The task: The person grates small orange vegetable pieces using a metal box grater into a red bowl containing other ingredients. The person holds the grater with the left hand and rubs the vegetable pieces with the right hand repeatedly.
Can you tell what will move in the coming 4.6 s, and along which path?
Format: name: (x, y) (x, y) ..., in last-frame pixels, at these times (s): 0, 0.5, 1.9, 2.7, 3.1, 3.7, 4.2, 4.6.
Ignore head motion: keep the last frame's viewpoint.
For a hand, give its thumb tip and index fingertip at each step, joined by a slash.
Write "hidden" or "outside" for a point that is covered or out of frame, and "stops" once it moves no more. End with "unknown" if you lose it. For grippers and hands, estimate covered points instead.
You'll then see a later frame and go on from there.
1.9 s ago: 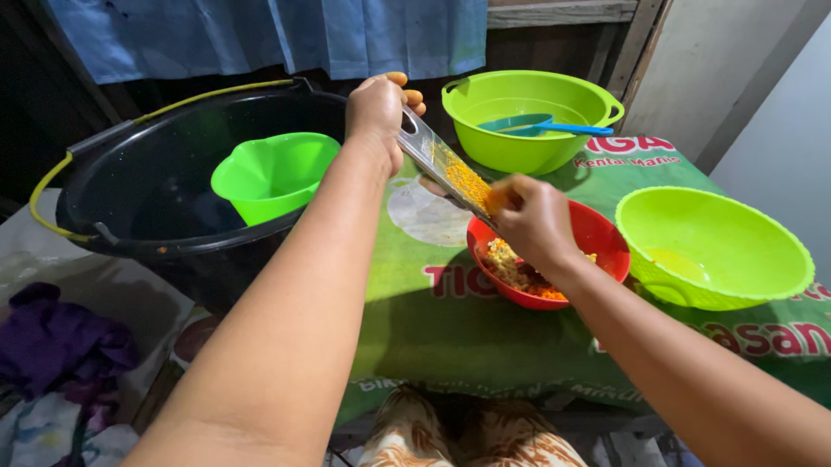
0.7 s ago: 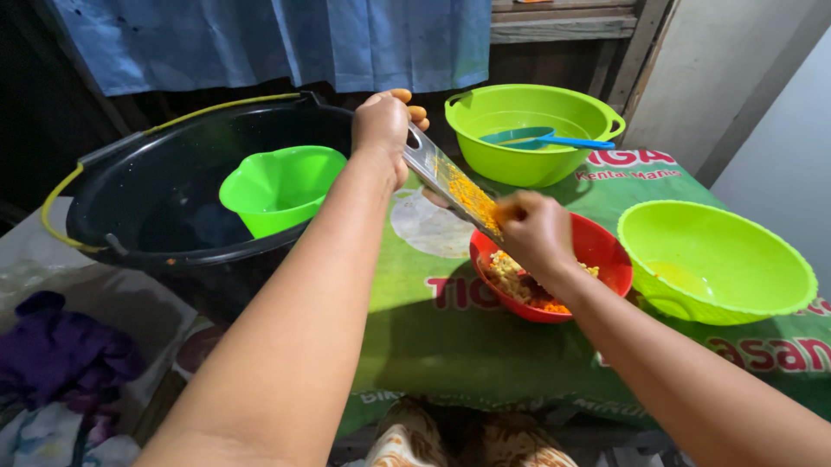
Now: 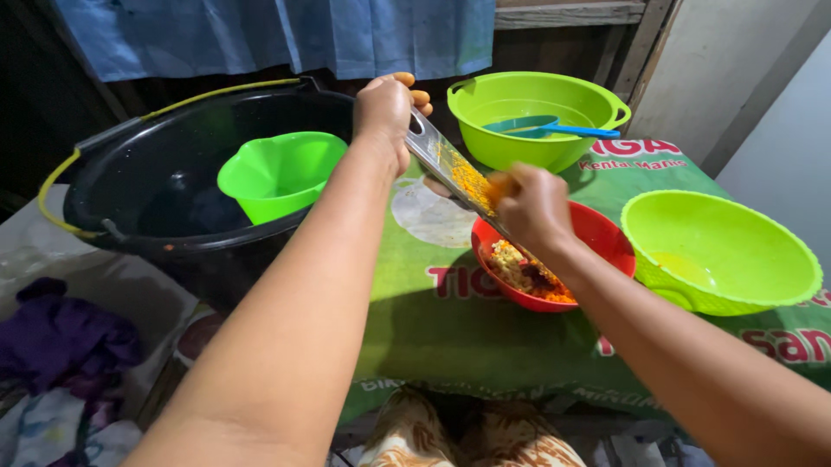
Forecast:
small orange vegetable piece: (497, 187) (482, 176) (508, 194) (533, 226) (508, 202) (495, 190) (498, 193) (530, 229)
right hand: (507, 197)/(496, 185) (502, 192)/(485, 176) (515, 197)/(504, 190) (533, 222)/(519, 214) (514, 205)/(502, 196) (506, 199)/(493, 187) (509, 203)/(496, 195) (533, 226)/(521, 223)

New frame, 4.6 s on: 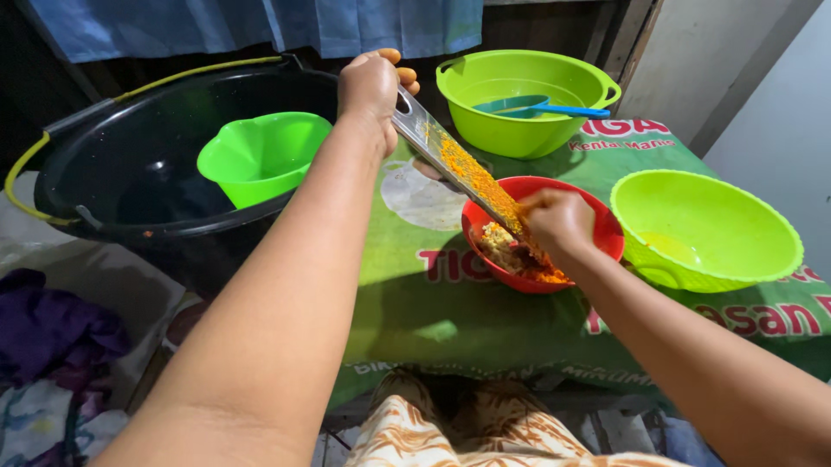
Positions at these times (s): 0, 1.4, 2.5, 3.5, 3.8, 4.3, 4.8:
small orange vegetable piece: (522, 210) (531, 215) (468, 161) (496, 174) (519, 196) (510, 189) (518, 195)
right hand: (525, 208)/(513, 205) (530, 209)/(515, 201) (498, 178)/(474, 163) (503, 179)/(487, 171) (526, 207)/(517, 201) (514, 189)/(498, 183) (512, 194)/(500, 188)

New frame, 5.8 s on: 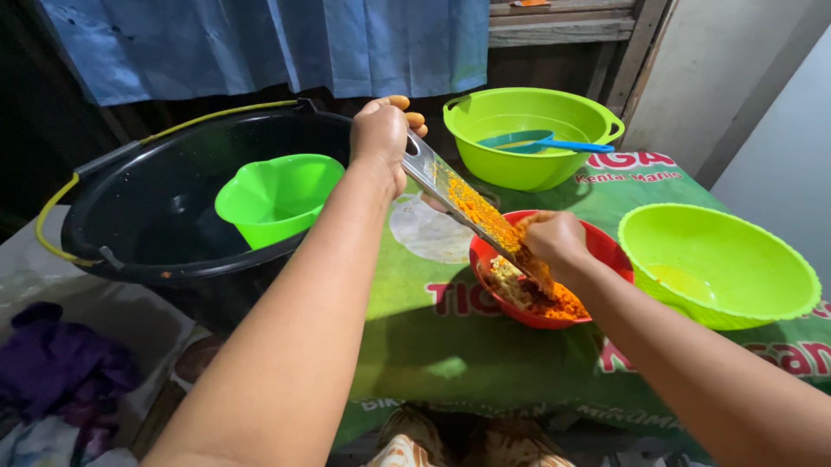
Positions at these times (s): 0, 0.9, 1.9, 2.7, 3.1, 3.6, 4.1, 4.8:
small orange vegetable piece: (522, 228) (543, 247) hidden hidden hidden hidden hidden hidden
small orange vegetable piece: hidden hidden hidden (537, 241) (525, 233) (531, 231) (534, 237) (478, 201)
right hand: (522, 231)/(511, 226) (546, 252)/(530, 249) (701, 288)/(706, 288) (534, 242)/(526, 234) (520, 230)/(517, 223) (534, 228)/(530, 218) (527, 232)/(528, 227) (497, 211)/(491, 202)

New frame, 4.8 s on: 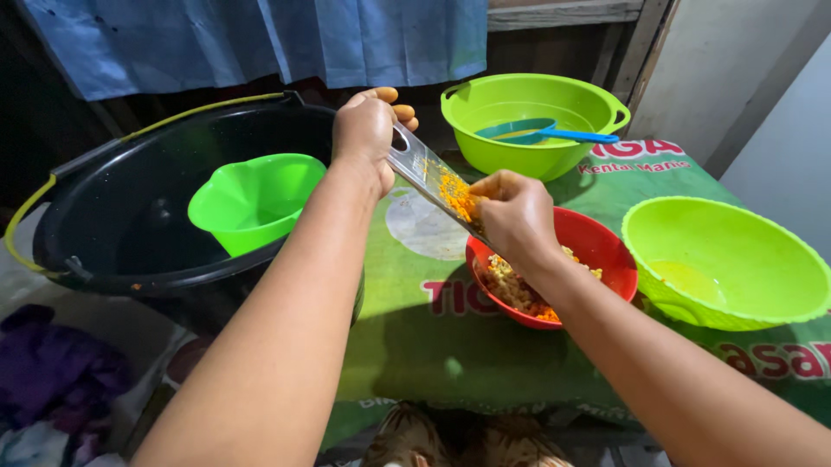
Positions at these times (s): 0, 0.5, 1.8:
small orange vegetable piece: (473, 201) (479, 205) (497, 216)
right hand: (493, 211)/(486, 202) (502, 214)/(491, 199) (506, 226)/(496, 213)

